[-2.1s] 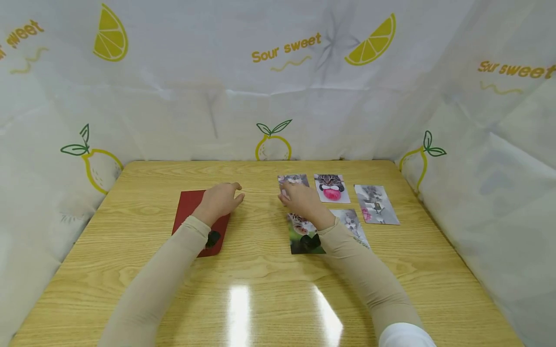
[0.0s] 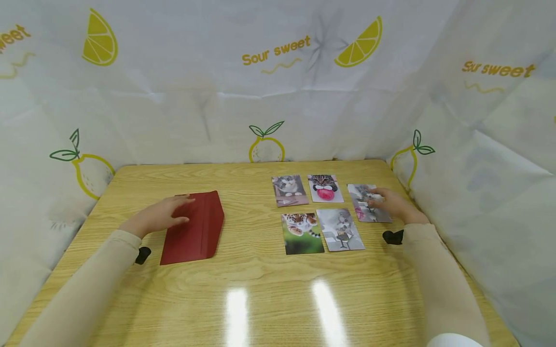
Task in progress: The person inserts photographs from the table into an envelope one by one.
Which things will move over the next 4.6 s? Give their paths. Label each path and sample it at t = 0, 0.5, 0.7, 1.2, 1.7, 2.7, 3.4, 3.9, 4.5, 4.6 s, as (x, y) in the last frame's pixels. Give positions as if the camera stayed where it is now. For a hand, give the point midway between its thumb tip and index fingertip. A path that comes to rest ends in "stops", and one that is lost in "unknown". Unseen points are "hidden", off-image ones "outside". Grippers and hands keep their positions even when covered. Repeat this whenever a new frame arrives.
red envelope: (192, 227) (192, 227) (192, 227) (192, 227) (192, 227) (211, 224) (234, 219) stops
left hand: (196, 211) (194, 221) (196, 223) (197, 227) (197, 228) (216, 223) (238, 219) (243, 218) unknown

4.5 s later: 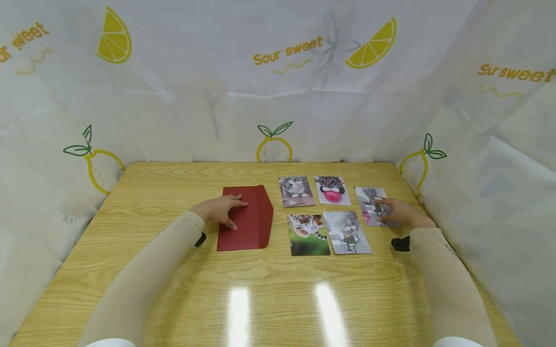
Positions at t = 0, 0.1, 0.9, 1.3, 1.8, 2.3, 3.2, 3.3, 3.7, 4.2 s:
gray cartoon photo with pink corner: (375, 207) (375, 207) (375, 207) (373, 207) (373, 207) (374, 207) (387, 181) (385, 177) (362, 164) (317, 178)
right hand: (383, 212) (383, 212) (390, 196) (386, 201) (387, 201) (388, 200) (409, 174) (409, 169) (387, 158) (341, 171)

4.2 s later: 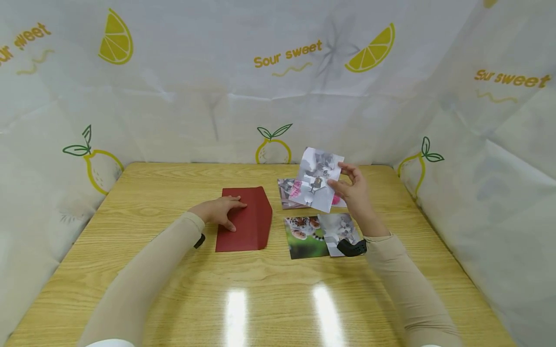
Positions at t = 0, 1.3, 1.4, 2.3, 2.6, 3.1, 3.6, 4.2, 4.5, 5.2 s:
gray cartoon photo with pink corner: (316, 179) (275, 216) (274, 217) (271, 219) stops
right hand: (339, 173) (293, 207) (293, 207) (288, 208) (286, 207) (284, 207) stops

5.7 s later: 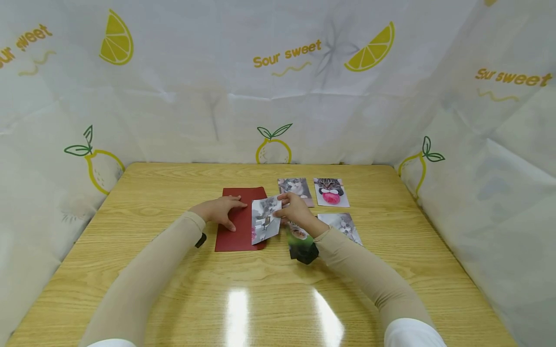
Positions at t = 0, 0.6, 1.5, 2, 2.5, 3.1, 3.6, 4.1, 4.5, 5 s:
right hand: (281, 207) (283, 214) (283, 215) (282, 214) (283, 215) (278, 211) (273, 209) (273, 206) (269, 207) (265, 209)

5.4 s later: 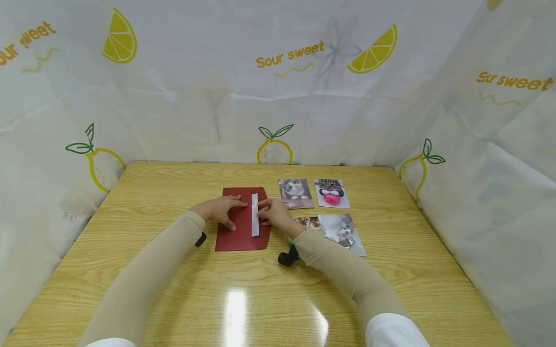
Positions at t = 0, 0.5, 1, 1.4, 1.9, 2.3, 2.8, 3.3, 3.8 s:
right hand: (263, 210) (259, 212) (259, 213) (259, 213) (258, 214) (269, 202) (331, 189) (360, 205) (357, 217)

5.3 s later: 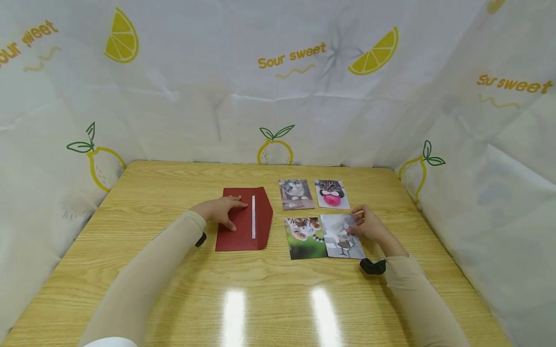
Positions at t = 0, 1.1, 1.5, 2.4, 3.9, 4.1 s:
gray cartoon mouse photo: (342, 236) (347, 212) (351, 204) (344, 189) (280, 213) (278, 214)
right hand: (357, 223) (369, 198) (373, 190) (368, 177) (298, 200) (297, 201)

